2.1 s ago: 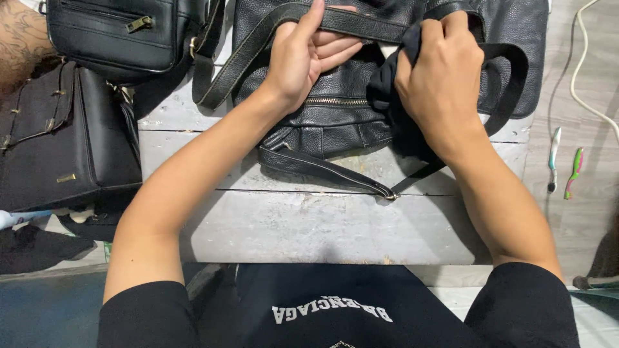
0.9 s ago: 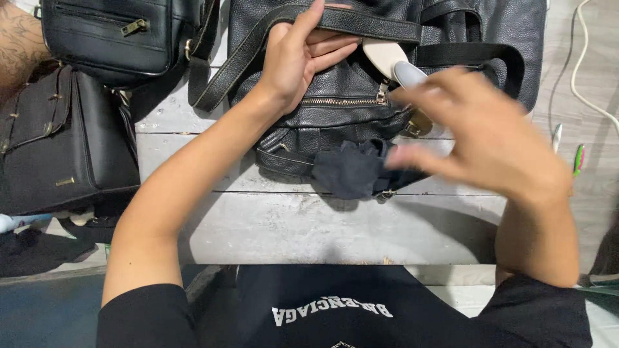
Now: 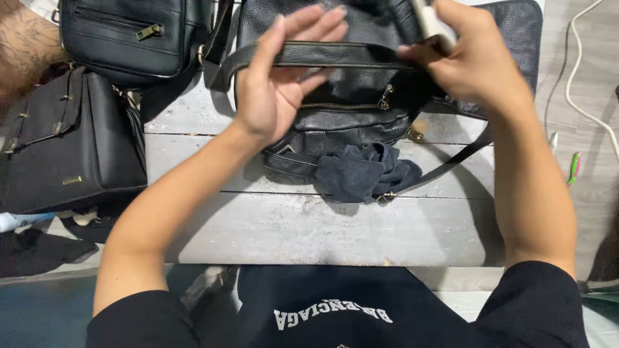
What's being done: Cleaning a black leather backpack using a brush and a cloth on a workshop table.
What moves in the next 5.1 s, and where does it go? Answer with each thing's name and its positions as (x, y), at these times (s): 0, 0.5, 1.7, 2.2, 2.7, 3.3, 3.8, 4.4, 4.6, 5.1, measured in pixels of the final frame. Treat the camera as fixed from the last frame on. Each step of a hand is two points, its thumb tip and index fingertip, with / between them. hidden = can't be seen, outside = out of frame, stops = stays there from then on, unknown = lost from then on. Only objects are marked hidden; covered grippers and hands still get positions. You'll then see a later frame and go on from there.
black leather backpack: (372, 68) (371, 74) (365, 73) (360, 74) (369, 66) (351, 75) (367, 61) (350, 79) (366, 63) (359, 73)
white brush with grey handle: (431, 23) (405, 46) (286, 94) (383, 51) (313, 83) (375, 56) (323, 74) (355, 55) (330, 75) (383, 41)
left hand: (288, 26)/(324, 11) (254, 42)/(276, 40) (237, 45)/(294, 46) (241, 50)/(289, 51) (243, 52)/(290, 53) (256, 49)/(300, 54) (278, 46)/(326, 53) (274, 46)/(326, 58) (273, 46)/(328, 62) (297, 55)/(342, 62)
right hand: (398, 51)/(425, 46) (427, 48)/(429, 38) (301, 112)/(296, 73) (377, 75)/(387, 42) (327, 100)/(325, 63) (370, 79)/(377, 41) (334, 95)/(334, 56) (355, 80)/(357, 45) (342, 97)/(340, 59) (365, 62)/(384, 7)

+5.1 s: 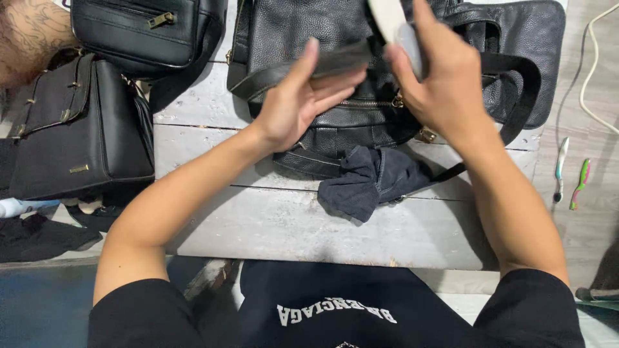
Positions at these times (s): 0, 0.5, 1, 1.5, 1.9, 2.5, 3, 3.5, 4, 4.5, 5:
black leather backpack: (375, 70) (372, 74) (373, 72) (369, 69) (404, 54) (329, 82) (370, 48) (366, 47) (380, 53) (354, 73) (345, 73)
white brush with grey handle: (402, 37) (444, 27) (493, 22) (464, 15) (344, 70) (332, 54) (333, 65) (325, 67) (313, 66) (370, 30) (355, 42)
left hand: (313, 49)/(357, 58) (343, 113)/(341, 116) (316, 66)/(298, 75) (305, 72)/(288, 71) (299, 45)/(275, 63) (281, 82)/(284, 61) (298, 72)/(299, 62) (294, 82)/(285, 50) (293, 66)/(287, 49) (297, 69)/(292, 50) (292, 62)/(280, 66)
right hand: (382, 58)/(405, 2) (403, 59)/(424, 36) (449, 35)/(485, 25) (444, 14)/(478, 10) (341, 99)/(357, 36) (344, 74)/(338, 37) (344, 88)/(337, 56) (330, 88)/(326, 54) (327, 83)/(323, 48) (373, 55)/(377, 23) (363, 66)/(365, 32)

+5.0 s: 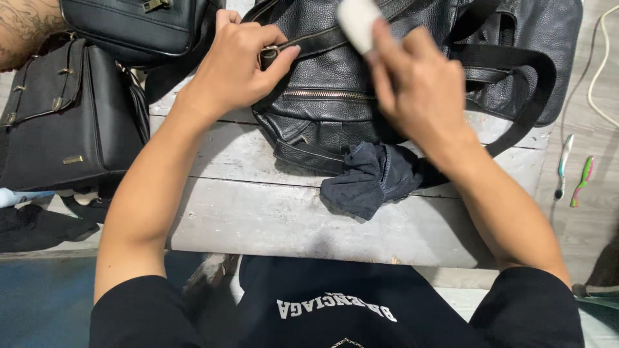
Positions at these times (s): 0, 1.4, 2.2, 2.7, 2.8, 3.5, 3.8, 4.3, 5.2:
black leather backpack: (353, 66) (345, 68) (389, 48) (373, 59) (365, 62) (389, 36) (367, 60) (369, 61) (379, 49)
white brush with grey handle: (366, 33) (355, 41) (332, 58) (400, 11) (377, 25) (342, 47) (383, 19) (389, 16) (368, 85)
left hand: (298, 53)/(285, 56) (302, 64)/(304, 56) (304, 57)/(298, 70) stops
right hand: (373, 58)/(376, 22) (358, 69)/(359, 29) (341, 81)/(340, 43) (400, 38)/(407, 4) (388, 46)/(393, 11) (360, 70)/(360, 29) (380, 50)/(386, 11) (384, 46)/(390, 6) (386, 102)/(364, 66)

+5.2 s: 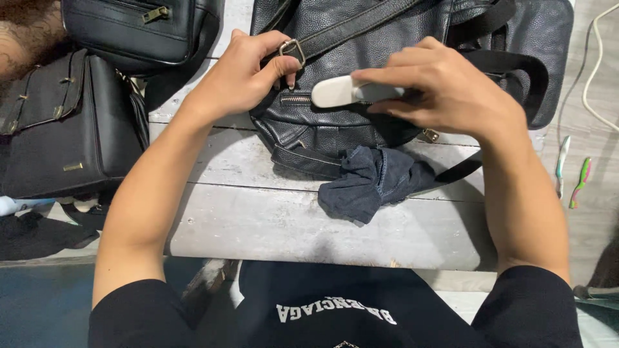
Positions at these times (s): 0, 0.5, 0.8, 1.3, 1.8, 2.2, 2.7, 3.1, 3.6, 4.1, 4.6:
black leather backpack: (372, 56) (376, 79) (378, 79) (372, 81) (376, 60) (369, 60) (348, 86) (350, 75) (373, 58) (364, 75) (363, 62)
dark navy cloth: (371, 182) (357, 185) (351, 191) (398, 116) (381, 172) (427, 49) (337, 43) (346, 31) (408, 21) (358, 35) (409, 61)
white brush with grey handle: (362, 91) (383, 58) (383, 58) (375, 59) (359, 138) (380, 166) stops
left hand: (299, 59)/(293, 78) (298, 59)/(290, 75) (297, 60)/(292, 76) (298, 60)/(291, 76) (299, 60)/(291, 77) (302, 60)/(295, 72) (302, 64)/(299, 69) (300, 62)/(297, 72) (299, 65)/(294, 72) (299, 68)/(299, 65) (305, 66)/(303, 67)
right hand: (380, 107)/(358, 72) (366, 221)/(357, 139) (368, 208)/(346, 184) (408, 101)/(401, 94) (372, 171)/(379, 154) (448, 51)/(435, 27) (345, 51)/(335, 33) (357, 43)/(342, 32) (431, 17)/outside (379, 37)/(357, 20) (416, 40)/(414, 28)

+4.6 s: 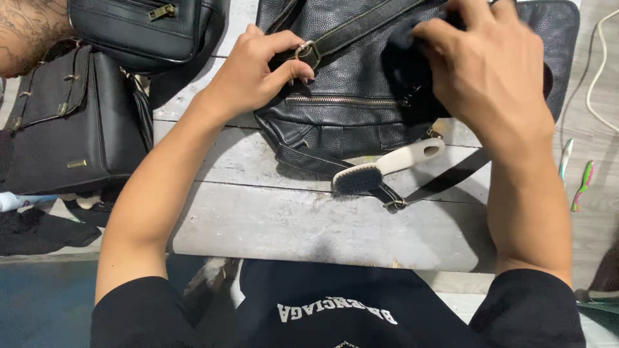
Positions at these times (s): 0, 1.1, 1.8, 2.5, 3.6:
black leather backpack: (369, 63) (378, 65) (385, 50) (366, 84) (385, 53)
dark navy cloth: (416, 63) (450, 49) stops
white brush with grey handle: (387, 166) (378, 136) (361, 59) (376, 53) (365, 66)
left hand: (312, 66)/(310, 67) (339, 70)/(342, 64) (340, 58)/(347, 50) (342, 62)/(349, 62) (338, 64)/(347, 56)
right hand: (424, 42)/(422, 30) (396, 138)/(380, 122) (376, 85)/(369, 49) (383, 79)/(380, 48) (375, 92)/(368, 61)

